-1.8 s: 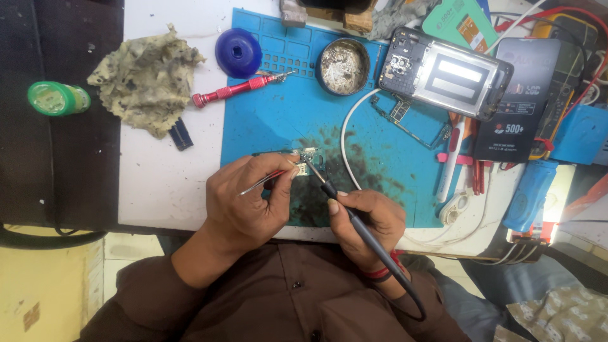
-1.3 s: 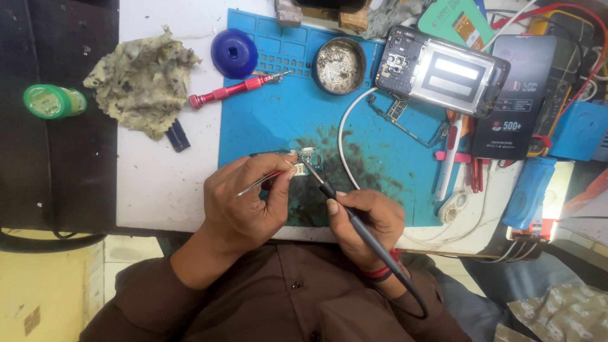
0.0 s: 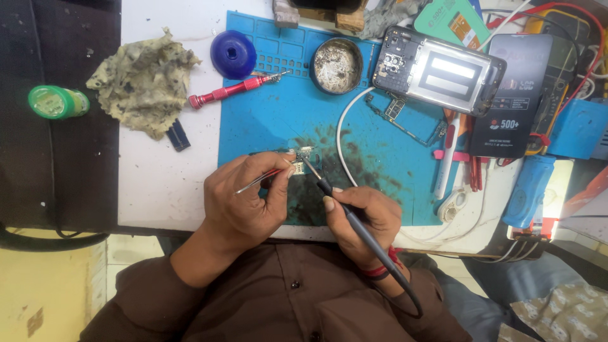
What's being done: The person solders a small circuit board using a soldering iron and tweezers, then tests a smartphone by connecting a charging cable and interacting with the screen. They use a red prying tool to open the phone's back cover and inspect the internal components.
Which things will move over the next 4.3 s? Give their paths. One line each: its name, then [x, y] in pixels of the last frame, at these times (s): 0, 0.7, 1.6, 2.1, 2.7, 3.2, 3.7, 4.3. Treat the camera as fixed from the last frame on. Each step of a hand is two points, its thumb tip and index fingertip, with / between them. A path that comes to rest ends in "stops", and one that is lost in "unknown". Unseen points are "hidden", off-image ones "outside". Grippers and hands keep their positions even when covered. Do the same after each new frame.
grey soldering iron: [354, 221] [354, 222] [358, 225] [358, 222] [368, 227] [360, 233] [355, 234] [354, 233]
red metal tweezers: [263, 178] [263, 178] [264, 177] [268, 174] [270, 177] [281, 189] [279, 183] [278, 182]
left hand: [289, 165]/[281, 161] [290, 165]/[281, 159] [291, 165]/[282, 160] [291, 164]/[284, 158] [291, 169]/[287, 165] [302, 182]/[298, 174] [300, 176]/[298, 168] [300, 174]/[299, 166]
right hand: [330, 198]/[338, 196] [331, 198]/[338, 194] [336, 202]/[343, 200] [336, 199]/[344, 198] [349, 200]/[354, 199] [340, 205]/[349, 204] [336, 207]/[347, 208] [334, 207]/[345, 207]

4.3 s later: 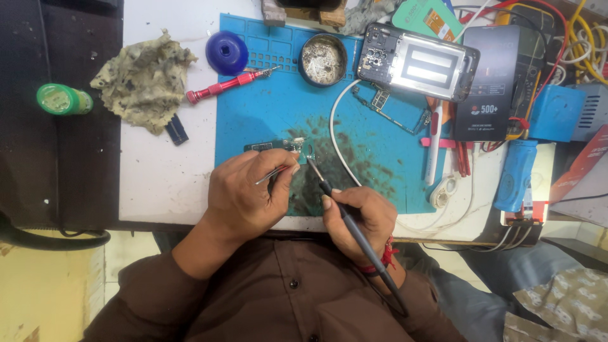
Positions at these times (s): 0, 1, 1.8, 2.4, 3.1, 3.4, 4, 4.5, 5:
red metal tweezers: [273, 173] [273, 173] [273, 174] [261, 181] [259, 160] stops
left hand: [293, 166]/[291, 157] [293, 166]/[291, 157] [293, 167]/[290, 157] [289, 166]/[283, 161] [284, 157]/[279, 148] stops
right hand: [327, 197]/[337, 197] [332, 193]/[343, 191] [334, 194]/[343, 194] [335, 197]/[343, 194] [322, 193]/[331, 189] [323, 193]/[332, 189] [320, 190]/[327, 186] [319, 188]/[326, 182] [321, 187]/[328, 180]

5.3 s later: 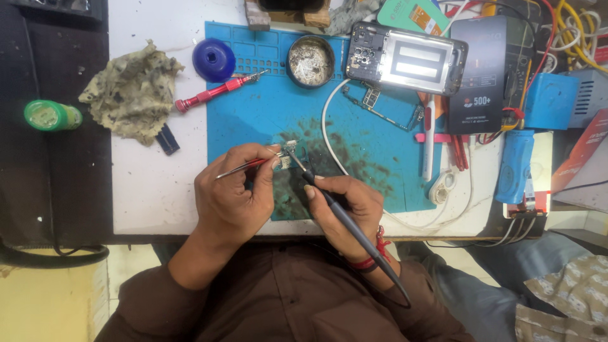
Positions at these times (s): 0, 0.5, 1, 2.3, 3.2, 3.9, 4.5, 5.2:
red metal tweezers: [248, 166] [246, 165] [245, 164] [248, 159] [241, 158] [242, 150] [106, 302] [175, 330]
left hand: [273, 157]/[265, 153] [273, 155]/[266, 151] [272, 156]/[266, 151] [275, 159]/[272, 156] [273, 155]/[269, 151] [271, 154]/[267, 150] [149, 283]/[119, 281] [215, 308]/[193, 308]

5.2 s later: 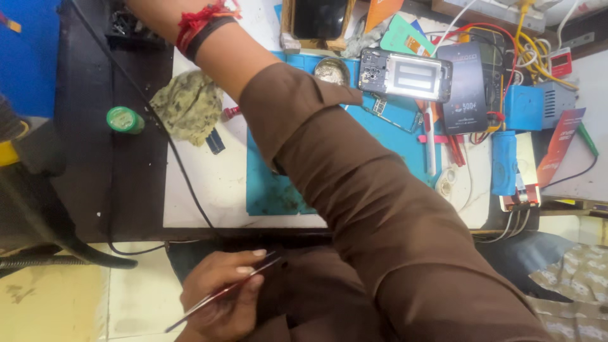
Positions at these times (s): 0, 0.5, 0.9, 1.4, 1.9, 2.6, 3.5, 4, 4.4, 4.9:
red metal tweezers: [224, 292] [249, 235] [234, 107] [247, 114] stops
smartphone with printed screen film: [463, 88] [463, 88] [463, 88] [473, 89] [473, 90] [333, 163] [312, 157] [314, 158] stops
white charging cable: [346, 153] [346, 153] [346, 153] [346, 153] [346, 153] [367, 286] [361, 277] stops
left hand: [260, 270]/[244, 264] [269, 227]/[262, 213] [255, 126]/[237, 115] [300, 165]/[281, 144] [354, 211]/[350, 193] [298, 148]/[357, 145] [256, 153]/[334, 146] [258, 153]/[338, 149] stops

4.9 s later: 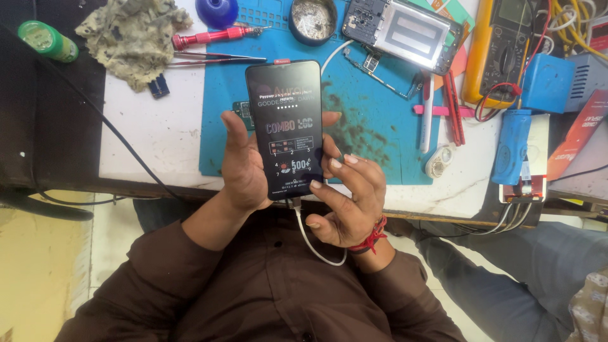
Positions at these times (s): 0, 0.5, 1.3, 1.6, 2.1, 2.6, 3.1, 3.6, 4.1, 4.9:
smartphone with printed screen film: [286, 130] [287, 131] [290, 137] [294, 133] [299, 135] [298, 133] [298, 136] [294, 136] [296, 137] [336, 150]
white charging cable: [334, 264] [334, 265] [330, 271] [329, 268] [338, 268] [335, 267] [339, 269] [333, 269] [335, 272] [357, 263]
left hand: [220, 113]/[323, 118] [217, 116]/[327, 122] [224, 116]/[307, 94] [227, 111]/[324, 113] [235, 112]/[318, 105] [232, 110]/[317, 97] [231, 111]/[316, 103] [230, 114]/[311, 81] [227, 116]/[303, 74] [334, 160]/[360, 128]
right hand: [306, 221]/[315, 183] [314, 219]/[322, 184] [281, 206]/[305, 152] [293, 238]/[307, 202] [289, 179]/[319, 114] [296, 225]/[312, 176] [285, 194]/[318, 125] [309, 231]/[320, 199] [281, 244]/[289, 185] [360, 192]/[353, 177]

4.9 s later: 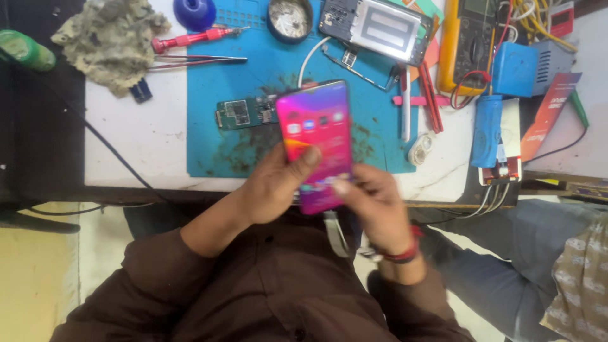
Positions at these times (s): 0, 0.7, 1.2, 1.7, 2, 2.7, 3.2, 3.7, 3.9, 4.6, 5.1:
smartphone with printed screen film: [316, 146] [308, 133] [325, 118] [309, 135] [307, 132] [305, 137] [303, 135] [302, 134] [299, 136] [309, 177] [306, 165]
black and silver phone back housing: [374, 26] [374, 26] [374, 26] [374, 26] [377, 20] [308, 132] [304, 131] [302, 133] [298, 136] [309, 176] [308, 164]
white charging cable: [345, 253] [381, 115] [381, 107] [389, 110] stops
left hand: [315, 156]/[338, 124] [216, 112]/[203, 88] [288, 201]/[250, 113] [259, 166]/[230, 121] [264, 153]/[245, 119] [283, 167]/[265, 101] [281, 156]/[274, 99] [286, 157]/[277, 102] [286, 163]/[275, 105] [277, 199]/[279, 158] [292, 175]/[299, 160]
right hand: [343, 186]/[336, 173] [359, 145]/[350, 128] [364, 143]/[359, 125] [365, 100]/[379, 80] [397, 53]/[399, 45] [340, 125]/[342, 114] [312, 161]/[328, 113] [315, 165]/[329, 117] [315, 166]/[331, 119] [318, 194]/[314, 156] [315, 170]/[315, 151]

